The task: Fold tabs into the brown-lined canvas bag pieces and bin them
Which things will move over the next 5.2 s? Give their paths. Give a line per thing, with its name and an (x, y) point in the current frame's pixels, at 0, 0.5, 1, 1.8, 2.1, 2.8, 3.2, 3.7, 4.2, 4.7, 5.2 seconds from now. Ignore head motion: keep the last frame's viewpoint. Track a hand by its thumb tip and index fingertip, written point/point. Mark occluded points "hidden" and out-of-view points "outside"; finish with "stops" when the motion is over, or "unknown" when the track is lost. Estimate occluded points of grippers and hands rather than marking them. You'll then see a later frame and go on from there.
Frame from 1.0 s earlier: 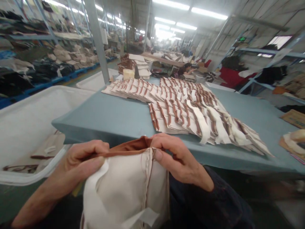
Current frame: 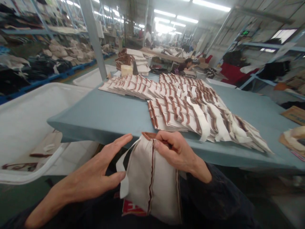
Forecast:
brown-lined white canvas bag piece: (152, 178) (144, 191) (141, 194) (134, 193) (128, 194) (134, 198) (138, 201) (135, 198) (135, 198) (135, 193) (138, 199)
left hand: (121, 167)/(132, 136) (136, 165)/(137, 169) (132, 166)/(132, 174) (130, 169)/(130, 180) (125, 170)/(129, 180) (129, 171)/(132, 183) (123, 173)/(133, 175) (121, 175)/(128, 182) (121, 173)/(124, 180) (120, 171)/(118, 189) (120, 179)/(121, 201)
right hand: (153, 143)/(163, 151) (141, 167)/(157, 173) (139, 168)/(153, 174) (136, 172)/(143, 177) (138, 175)/(144, 177) (132, 174)/(147, 177) (133, 181)/(142, 183) (135, 178)/(144, 181) (136, 173)/(134, 172) (137, 180)/(147, 184) (138, 188)/(152, 188)

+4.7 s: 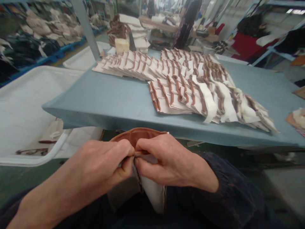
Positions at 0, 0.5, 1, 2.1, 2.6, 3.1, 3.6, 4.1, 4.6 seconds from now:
brown-lined white canvas bag piece: (139, 173) (143, 178) (146, 177) (136, 186) (137, 178) (141, 175) (140, 173) (146, 169) (144, 168)
left hand: (121, 153)/(121, 170) (123, 160)/(126, 179) (130, 161)/(144, 163) (137, 193)/(116, 178) (140, 190)/(126, 178) (136, 177)/(122, 194) (125, 167)/(115, 191) (136, 165)/(135, 146) (141, 155)/(135, 167)
right hand: (140, 161)/(151, 164) (142, 168)/(157, 168) (137, 161)/(147, 167) (134, 202)/(151, 198) (139, 170)/(149, 182) (142, 175)/(151, 183) (152, 153)/(157, 149) (147, 160)/(151, 165) (142, 156)/(147, 160)

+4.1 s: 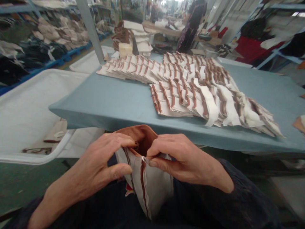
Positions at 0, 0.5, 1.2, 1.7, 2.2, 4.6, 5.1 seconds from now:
brown-lined white canvas bag piece: (144, 170) (142, 170) (143, 177) (140, 182) (145, 180) (141, 177) (133, 172)
left hand: (134, 167)/(134, 148) (140, 157)/(134, 168) (139, 156)/(129, 179) (125, 164)/(130, 177) (130, 161)/(136, 166) (111, 204)/(120, 169) (147, 179)/(119, 187)
right hand: (145, 162)/(149, 167) (141, 158)/(146, 162) (120, 175)/(150, 164) (124, 181)/(146, 169) (143, 170)/(155, 166) (134, 167)/(136, 172) (128, 180)/(145, 181)

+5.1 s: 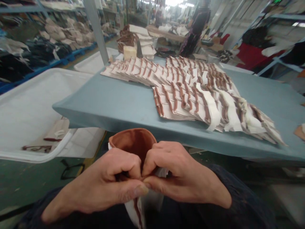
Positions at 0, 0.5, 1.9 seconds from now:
brown-lined white canvas bag piece: (138, 175) (142, 185) (156, 182)
left hand: (153, 183)/(124, 190) (145, 192)/(116, 195) (146, 160)/(146, 171)
right hand: (134, 183)/(150, 185) (135, 196)/(150, 178) (145, 168)/(156, 164)

